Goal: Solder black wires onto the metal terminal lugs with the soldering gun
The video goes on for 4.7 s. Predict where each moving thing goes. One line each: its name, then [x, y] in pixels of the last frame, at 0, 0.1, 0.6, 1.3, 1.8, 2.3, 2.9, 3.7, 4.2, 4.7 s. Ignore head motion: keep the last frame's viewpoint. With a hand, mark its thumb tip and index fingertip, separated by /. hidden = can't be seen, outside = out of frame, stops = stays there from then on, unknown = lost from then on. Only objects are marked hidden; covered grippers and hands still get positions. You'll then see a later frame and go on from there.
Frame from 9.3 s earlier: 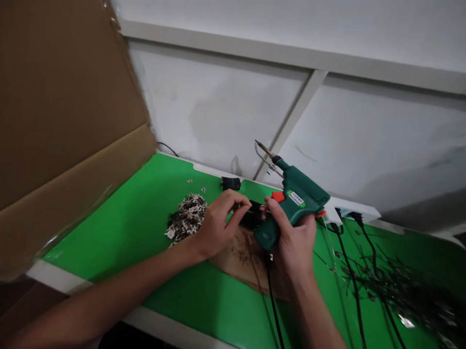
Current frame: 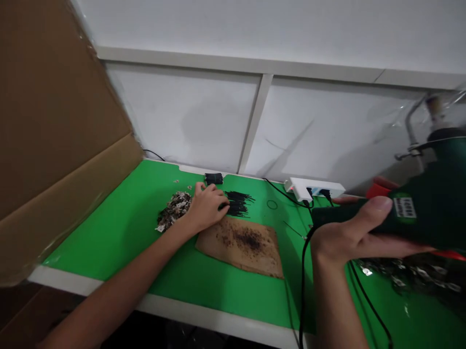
green soldering gun: [426, 199] [409, 193] [323, 182] [282, 182] [277, 182] [270, 183] [262, 188] [257, 190] stops
short black wire: hidden hidden hidden [233, 203] [233, 202] [242, 207] [241, 209] stops
left hand: [227, 206]/[226, 207] [228, 206]/[227, 209] [227, 200]/[227, 206] [227, 198]/[228, 204] [227, 199]/[228, 205] [237, 206]/[239, 206] [239, 209]/[241, 211] stops
right hand: [331, 178]/[339, 166] [323, 182]/[337, 167] [293, 182]/[310, 185] [255, 194]/[269, 185] [256, 196]/[269, 187] [250, 200]/[263, 188] [243, 205]/[254, 192] [241, 209]/[248, 193] stops

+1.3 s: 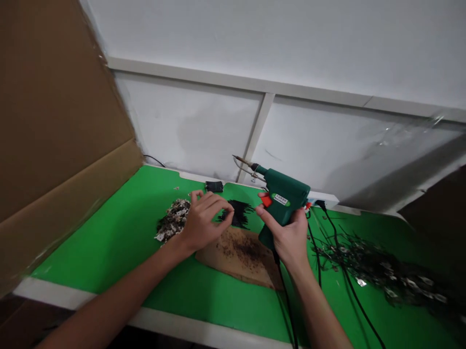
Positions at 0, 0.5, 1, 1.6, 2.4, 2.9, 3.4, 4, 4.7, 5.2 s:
green soldering gun: [282, 194] [278, 194] [272, 194] [263, 199] [259, 201] stops
short black wire: [234, 212] [234, 212] [244, 216] [242, 218] stops
left hand: [229, 207]/[230, 214] [229, 208]/[230, 215] [239, 215]/[240, 215] [240, 219]/[242, 220] [240, 222]/[245, 221] stops
right hand: [257, 205]/[269, 196] [258, 207]/[270, 198] [253, 211]/[264, 199] [246, 215]/[255, 202] [243, 219]/[250, 203] stops

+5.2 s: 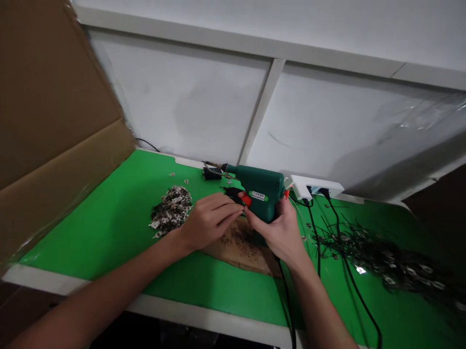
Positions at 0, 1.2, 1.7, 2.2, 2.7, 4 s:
green soldering gun: [259, 189] [288, 179] [287, 179] [282, 181] [263, 188] [300, 180]
short black wire: [242, 209] [238, 232] [226, 230] [226, 230] hidden hidden
metal terminal lug: hidden hidden hidden [209, 198] [240, 211] [244, 234]
left hand: [240, 212]/[244, 212] [235, 229]/[235, 229] [184, 200]/[188, 206] [208, 196]/[208, 201] [235, 213]/[238, 216] [240, 233]/[245, 236]
right hand: [246, 208]/[252, 192] [264, 194]/[280, 181] [263, 192]/[280, 181] [259, 194]/[274, 181] [245, 207]/[254, 191] [276, 188]/[287, 180]

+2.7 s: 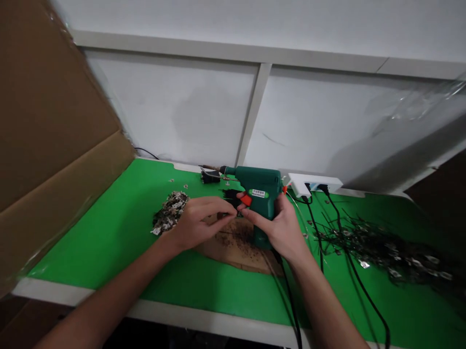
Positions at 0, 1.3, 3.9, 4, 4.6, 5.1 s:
green soldering gun: [258, 188] [294, 178] hidden [298, 315] [299, 312] [297, 310]
metal terminal lug: [237, 212] [244, 235] stops
left hand: [233, 214]/[236, 217] [241, 234]/[245, 237] [229, 232]/[229, 236] [229, 232]/[229, 236] [233, 233]/[230, 235] [234, 234]/[230, 235]
right hand: [242, 208]/[250, 192] [271, 188]/[281, 179] unknown

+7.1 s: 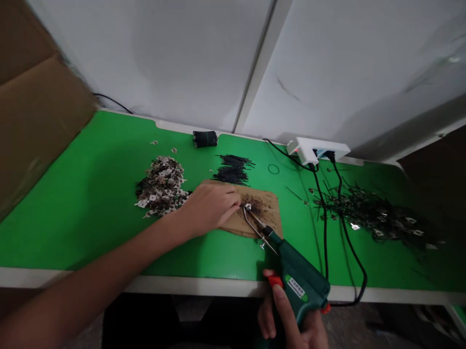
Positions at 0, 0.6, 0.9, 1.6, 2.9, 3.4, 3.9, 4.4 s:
green soldering gun: [299, 279] [298, 280] [296, 293] [444, 133] outside outside outside outside
left hand: [237, 206]/[233, 207] [238, 206]/[234, 208] [238, 207]/[234, 208] [238, 206]/[234, 208] [279, 177]/[279, 179] [296, 185]/[298, 187] [306, 190]/[297, 194] [323, 190]/[323, 185]
right hand: [274, 285]/[267, 276] [272, 279]/[268, 273] [262, 286]/[267, 285] [446, 142]/[410, 130] unknown

